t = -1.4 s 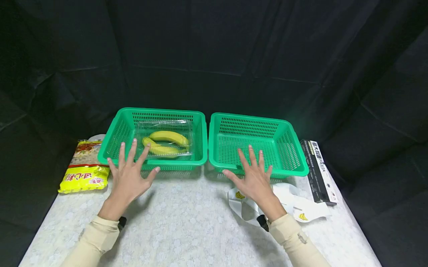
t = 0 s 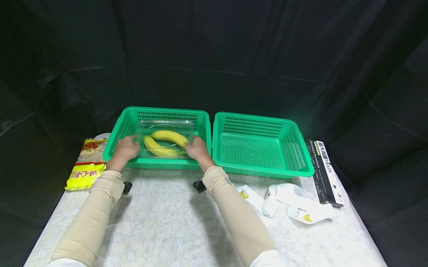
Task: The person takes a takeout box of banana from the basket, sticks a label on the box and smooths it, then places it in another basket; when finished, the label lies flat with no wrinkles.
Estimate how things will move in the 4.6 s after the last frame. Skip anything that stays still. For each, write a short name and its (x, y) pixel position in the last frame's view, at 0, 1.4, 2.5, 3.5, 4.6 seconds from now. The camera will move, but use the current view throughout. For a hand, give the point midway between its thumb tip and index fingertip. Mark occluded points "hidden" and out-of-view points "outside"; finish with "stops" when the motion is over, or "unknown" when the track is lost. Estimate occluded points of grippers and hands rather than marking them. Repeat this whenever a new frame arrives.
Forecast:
clear plastic box of bananas: (166, 139) (188, 195) (194, 194) stops
left hand: (148, 138) (160, 193) (173, 190) (170, 187) (263, 228)
right hand: (199, 138) (229, 194) (233, 192) (246, 187) (245, 190)

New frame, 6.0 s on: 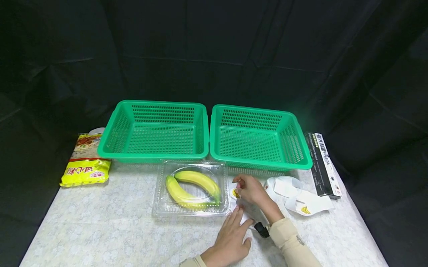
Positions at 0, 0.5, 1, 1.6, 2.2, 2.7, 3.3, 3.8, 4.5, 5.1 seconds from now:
white banana label sticker: (236, 194) (239, 197) (248, 204) (224, 210) (216, 204) (207, 191) (195, 178) (193, 178) (192, 177) (195, 181)
left hand: (257, 225) (257, 225) (262, 227) (233, 204) (218, 205) (214, 198) (206, 184) (206, 185) (204, 188) (207, 193)
right hand: (242, 182) (245, 188) (251, 193) (229, 199) (222, 188) (211, 174) (203, 164) (199, 166) (199, 169) (204, 170)

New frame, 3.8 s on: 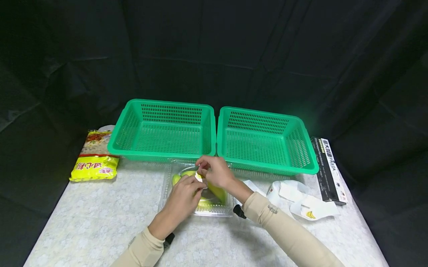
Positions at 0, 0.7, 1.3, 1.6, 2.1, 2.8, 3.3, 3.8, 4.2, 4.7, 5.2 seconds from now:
clear plastic box of bananas: (198, 188) (198, 188) (198, 188) (198, 188) (198, 188) (198, 188) (199, 188) (199, 188) (200, 197) (243, 161) (257, 133)
white banana label sticker: (200, 178) (199, 177) (201, 181) (202, 180) (203, 181) (204, 183) (202, 182) (202, 182) (203, 191) (243, 159) (260, 126)
left hand: (212, 185) (210, 189) (213, 193) (210, 187) (210, 179) (210, 176) (180, 174) (180, 176) (179, 188) (210, 159) (235, 126)
right hand: (206, 167) (206, 169) (210, 171) (214, 171) (211, 180) (222, 192) (238, 185) (238, 186) (242, 194) (286, 169) (294, 137)

